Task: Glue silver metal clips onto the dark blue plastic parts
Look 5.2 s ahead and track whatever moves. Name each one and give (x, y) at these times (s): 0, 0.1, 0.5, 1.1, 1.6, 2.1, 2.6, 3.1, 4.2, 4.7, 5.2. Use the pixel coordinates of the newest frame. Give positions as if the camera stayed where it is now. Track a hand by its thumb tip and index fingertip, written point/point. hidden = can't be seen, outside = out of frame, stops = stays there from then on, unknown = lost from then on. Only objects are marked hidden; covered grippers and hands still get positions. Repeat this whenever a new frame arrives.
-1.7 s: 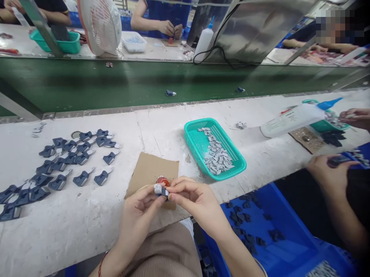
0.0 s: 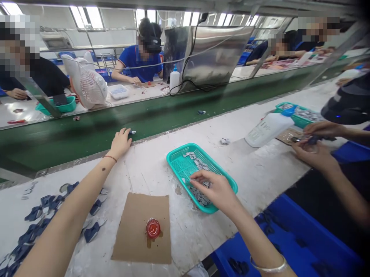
dark blue plastic part: (131, 134) (130, 135) (121, 135) (106, 249) (118, 263) (123, 256) (121, 249) (129, 246) (97, 240) (96, 216) hidden
small silver metal clip: (190, 181) (192, 190) (183, 227) (179, 232) (146, 229) (147, 227) (148, 231) (143, 242) hidden hidden hidden
left hand: (130, 138)/(132, 132) (130, 138)/(132, 133) (123, 136)/(125, 134) (121, 242)/(127, 235) (130, 262)/(136, 253) (134, 256)/(137, 245) (135, 248)/(137, 237) (143, 245)/(146, 232) (121, 231)/(121, 216) (101, 217)/(104, 208) (140, 136)/(139, 129)
right hand: (191, 181)/(188, 180) (193, 189)/(190, 183) (186, 230)/(180, 233) (182, 236)/(177, 231) (149, 228)/(145, 234) (148, 227)/(144, 234) (149, 229)/(146, 232) (142, 243)/(143, 236) (157, 232)/(152, 232) (184, 222)/(177, 222) (233, 218)/(227, 214)

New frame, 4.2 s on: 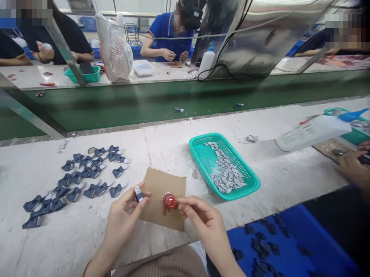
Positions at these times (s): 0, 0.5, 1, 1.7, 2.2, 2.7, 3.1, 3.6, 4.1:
dark blue plastic part: (139, 195) (127, 177) hidden hidden hidden hidden hidden hidden hidden
dark blue plastic part: (179, 109) (179, 109) (179, 109) (169, 139) (160, 142) stops
white glue bottle with blue nozzle: (315, 132) (315, 132) (315, 132) (321, 122) (224, 200) (211, 208) (208, 206) (207, 206) (214, 207)
left hand: (147, 196)/(144, 184) (127, 181)/(128, 175) (166, 116)/(166, 110) (166, 140)/(166, 140) (158, 143)/(163, 142) stops
right hand: (183, 203)/(176, 203) (206, 202)/(197, 201) (256, 210)/(251, 206) (296, 132)/(320, 130) (251, 207)/(233, 186) (247, 212)/(216, 199) (236, 205)/(212, 196) (227, 204)/(209, 199) (230, 210)/(218, 193)

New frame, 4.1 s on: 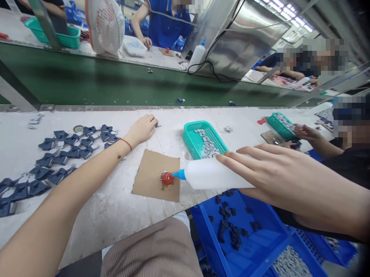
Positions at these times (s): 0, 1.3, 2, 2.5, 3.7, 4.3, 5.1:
dark blue plastic part: (180, 100) hidden (171, 136) (158, 171) (175, 172) (175, 174) (151, 176)
white glue bottle with blue nozzle: (216, 174) (261, 143) stops
small silver metal clip: hidden hidden hidden (186, 162) (182, 172) (176, 180) hidden
left hand: (154, 126)/(158, 126) (180, 100)/(178, 97) (156, 140)/(153, 127) (150, 174)/(145, 171) (171, 178)/(168, 175) (172, 180)/(170, 174) (155, 178)/(148, 170)
right hand: (231, 173)/(220, 163) (254, 151)/(249, 150) (196, 132)/(194, 137) (191, 162)/(184, 161) (183, 172)/(180, 170) (177, 180)/(179, 180) (188, 167)/(181, 167)

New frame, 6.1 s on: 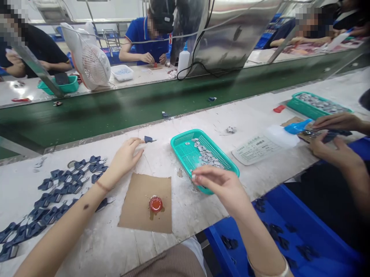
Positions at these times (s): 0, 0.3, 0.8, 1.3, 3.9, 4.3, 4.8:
dark blue plastic part: (149, 139) (148, 139) (134, 165) (122, 210) (70, 232) stops
dark blue plastic part: (165, 115) (165, 115) (165, 115) (165, 115) (165, 115) (93, 129) (100, 159)
small silver metal clip: (194, 178) (183, 205) (181, 204) (150, 204) hidden hidden hidden
small silver metal clip: hidden hidden hidden hidden hidden (189, 165) (177, 203)
left hand: (142, 151)/(145, 144) (150, 141)/(153, 138) (134, 166)/(139, 160) (120, 212)/(122, 204) unknown
right hand: (196, 177)/(193, 174) (186, 207)/(180, 210) (189, 210)/(180, 204) (154, 206)/(148, 206) (188, 143)/(185, 146) (188, 164)/(187, 164) (181, 204)/(176, 206)

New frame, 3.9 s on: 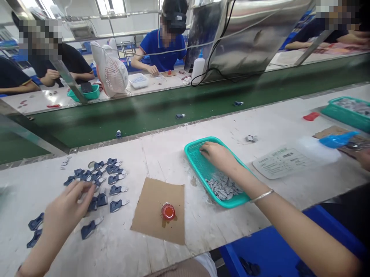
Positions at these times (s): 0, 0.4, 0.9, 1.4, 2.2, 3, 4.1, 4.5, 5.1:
dark blue plastic part: (119, 134) (112, 135) (119, 163) (135, 215) (133, 219) (146, 222) (138, 223) (108, 229) (105, 224)
small silver metal clip: hidden (204, 175) (190, 214) (193, 216) (163, 212) (154, 219) hidden hidden hidden
right hand: (202, 152)/(199, 154) (204, 174)/(202, 174) (194, 215)/(189, 217) (196, 219)/(191, 217) (166, 211)/(162, 217) (155, 220)/(155, 217) (148, 225)/(146, 225) (213, 177)/(208, 175) (211, 179)/(211, 184)

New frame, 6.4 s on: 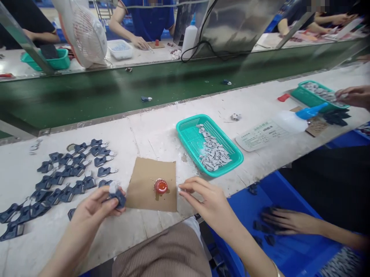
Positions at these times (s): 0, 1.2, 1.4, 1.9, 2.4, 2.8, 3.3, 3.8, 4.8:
dark blue plastic part: (117, 197) (146, 197) (148, 194) (146, 196) (151, 201) (140, 201) (107, 205) (105, 206) hidden
dark blue plastic part: (146, 99) (146, 99) (146, 99) (146, 99) (146, 99) (146, 99) (146, 99) (77, 112) (121, 198)
small silver metal clip: (179, 189) (163, 186) (159, 190) (156, 196) (159, 203) hidden hidden hidden hidden
small silver metal clip: hidden hidden hidden hidden hidden hidden hidden (208, 165) (160, 187)
left hand: (120, 195)/(117, 189) (153, 196)/(151, 191) (154, 195)/(151, 190) (154, 198)/(153, 193) (157, 202)/(155, 193) (148, 204)/(144, 189) (111, 213)/(114, 198) (83, 115)/(82, 111) (124, 193)/(129, 192)
right hand: (183, 190)/(178, 189) (162, 186)/(163, 188) (159, 191)/(160, 190) (155, 196)/(155, 200) (158, 202)/(160, 199) (156, 198)/(154, 199) (205, 154)/(202, 157) (210, 163)/(206, 164) (167, 189)/(161, 187)

